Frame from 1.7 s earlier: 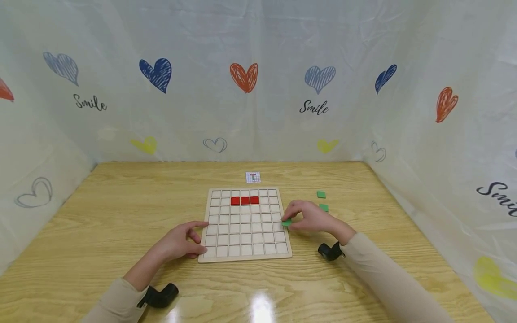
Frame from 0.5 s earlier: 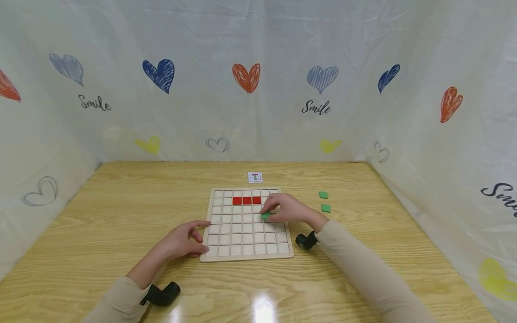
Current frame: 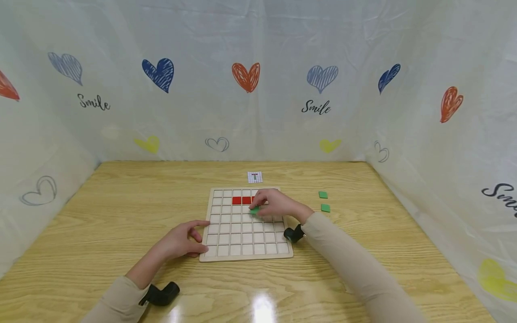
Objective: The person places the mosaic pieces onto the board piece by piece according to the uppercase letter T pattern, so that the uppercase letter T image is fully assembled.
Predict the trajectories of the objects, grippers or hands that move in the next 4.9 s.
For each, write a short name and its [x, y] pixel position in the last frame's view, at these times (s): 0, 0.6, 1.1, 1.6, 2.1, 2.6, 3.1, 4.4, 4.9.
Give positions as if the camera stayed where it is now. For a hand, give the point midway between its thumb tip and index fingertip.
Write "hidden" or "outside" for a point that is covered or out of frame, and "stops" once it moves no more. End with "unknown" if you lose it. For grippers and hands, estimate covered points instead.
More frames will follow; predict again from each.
right hand: [250, 214] [242, 212] [241, 213] [248, 214] [259, 215] [270, 215] [284, 212] [318, 210] [323, 209]

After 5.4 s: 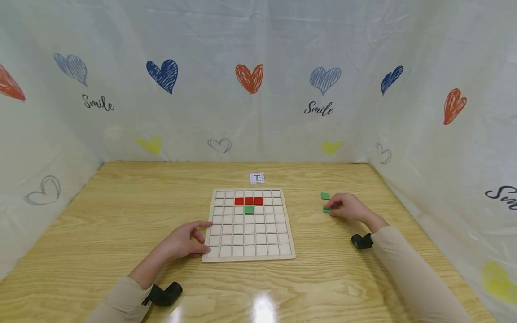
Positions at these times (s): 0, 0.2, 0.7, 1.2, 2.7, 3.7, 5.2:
green square mosaic tile: [327, 210] [325, 210] [316, 210] [304, 208] [275, 209] [255, 213] [249, 218]
right hand: [327, 212] [324, 213] [315, 211] [301, 210] [271, 211] [251, 217] [247, 222]

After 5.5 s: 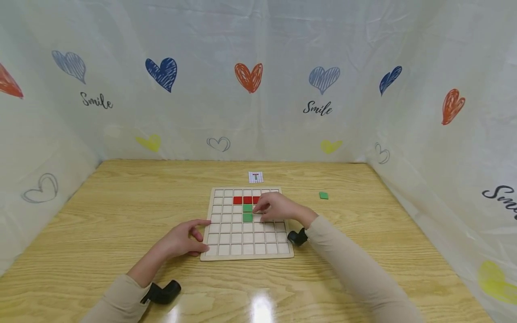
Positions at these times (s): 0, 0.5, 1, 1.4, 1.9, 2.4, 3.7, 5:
green square mosaic tile: [324, 195] [324, 195] [324, 195] [324, 195] hidden hidden [323, 196] [301, 200]
right hand: [254, 219] [267, 218] [281, 217] [293, 214] [305, 210] [315, 201] [324, 199] [300, 203]

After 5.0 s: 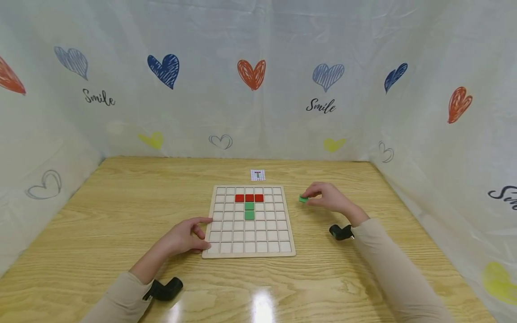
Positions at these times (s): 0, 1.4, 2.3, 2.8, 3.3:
green square mosaic tile: [304, 199] [276, 209] [255, 218] [251, 225] [249, 226]
right hand: [302, 201] [275, 211] [253, 222] [247, 228] [247, 229]

